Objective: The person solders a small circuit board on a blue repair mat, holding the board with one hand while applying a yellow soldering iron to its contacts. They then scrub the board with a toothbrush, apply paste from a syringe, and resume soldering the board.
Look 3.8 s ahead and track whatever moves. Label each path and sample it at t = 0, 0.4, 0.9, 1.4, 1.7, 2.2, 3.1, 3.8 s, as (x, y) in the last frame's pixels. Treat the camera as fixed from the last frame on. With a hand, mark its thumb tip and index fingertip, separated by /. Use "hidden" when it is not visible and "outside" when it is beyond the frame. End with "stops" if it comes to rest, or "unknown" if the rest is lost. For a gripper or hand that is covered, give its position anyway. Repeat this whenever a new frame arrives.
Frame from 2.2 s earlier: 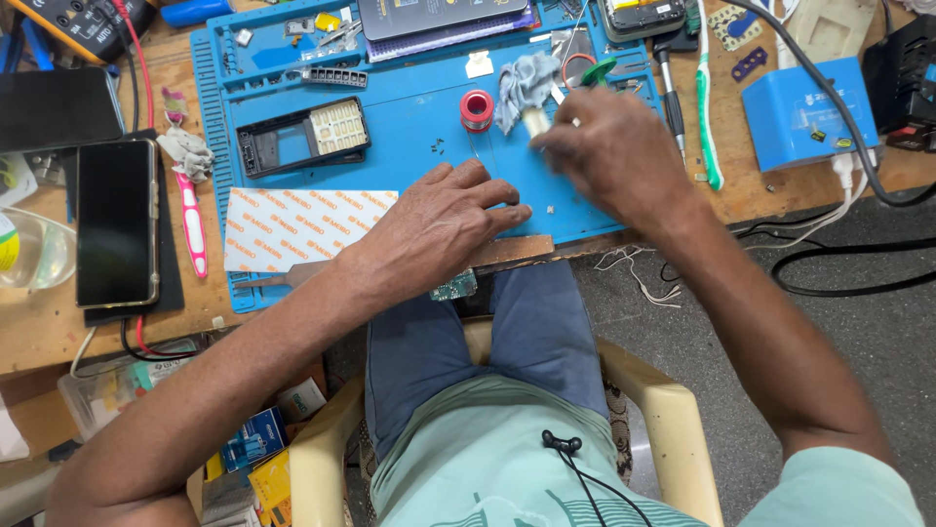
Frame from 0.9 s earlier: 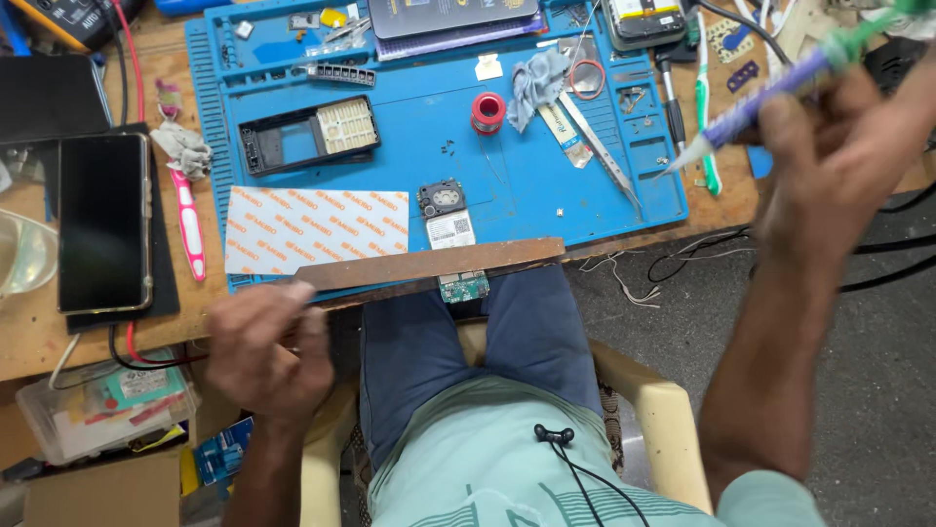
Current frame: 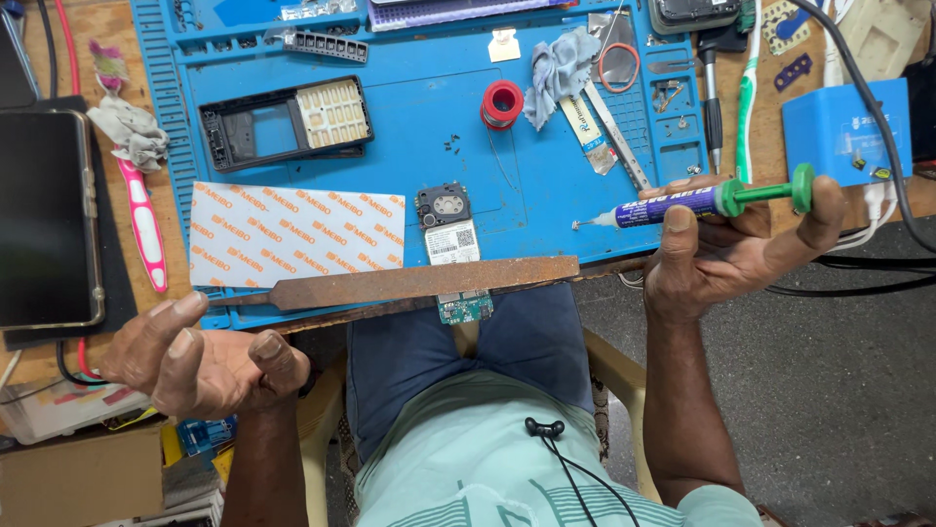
left hand: (265, 340)/(194, 328) (268, 341)/(196, 330) (266, 338)/(196, 327) (267, 337)/(198, 331) (266, 337)/(195, 328) (268, 336)/(196, 324) (500, 279)/(542, 232) (527, 263)/(564, 223)
right hand: (685, 210)/(818, 199) (685, 209)/(815, 201) (687, 211)/(821, 203) (694, 209)/(826, 209) (690, 213)/(827, 202) (698, 213)/(841, 201) (683, 203)/(815, 194) (672, 193)/(789, 175)

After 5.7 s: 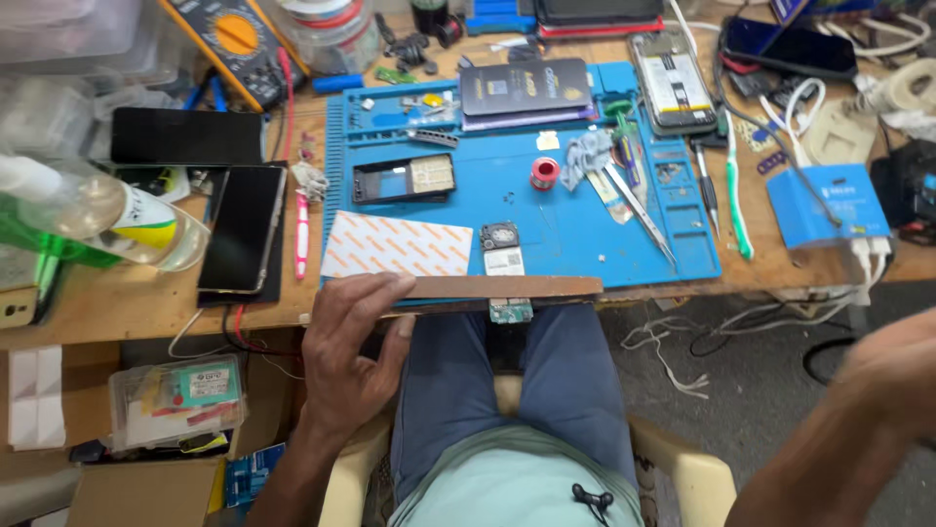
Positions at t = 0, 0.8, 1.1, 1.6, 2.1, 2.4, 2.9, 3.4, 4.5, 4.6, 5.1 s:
yellow soldering iron: hidden (737, 253) (725, 251) (690, 256) (685, 257) (707, 249) (818, 262) (820, 261) (753, 273) stops
left hand: (412, 313)/(411, 276) (420, 264)/(411, 239) (420, 265)/(410, 240) (421, 268)/(410, 242) (422, 268)/(411, 243) (423, 268)/(412, 242) (418, 266)/(409, 241) (532, 292)/(549, 264) (565, 296)/(589, 283) (567, 296)/(590, 284) (568, 294)/(600, 277)

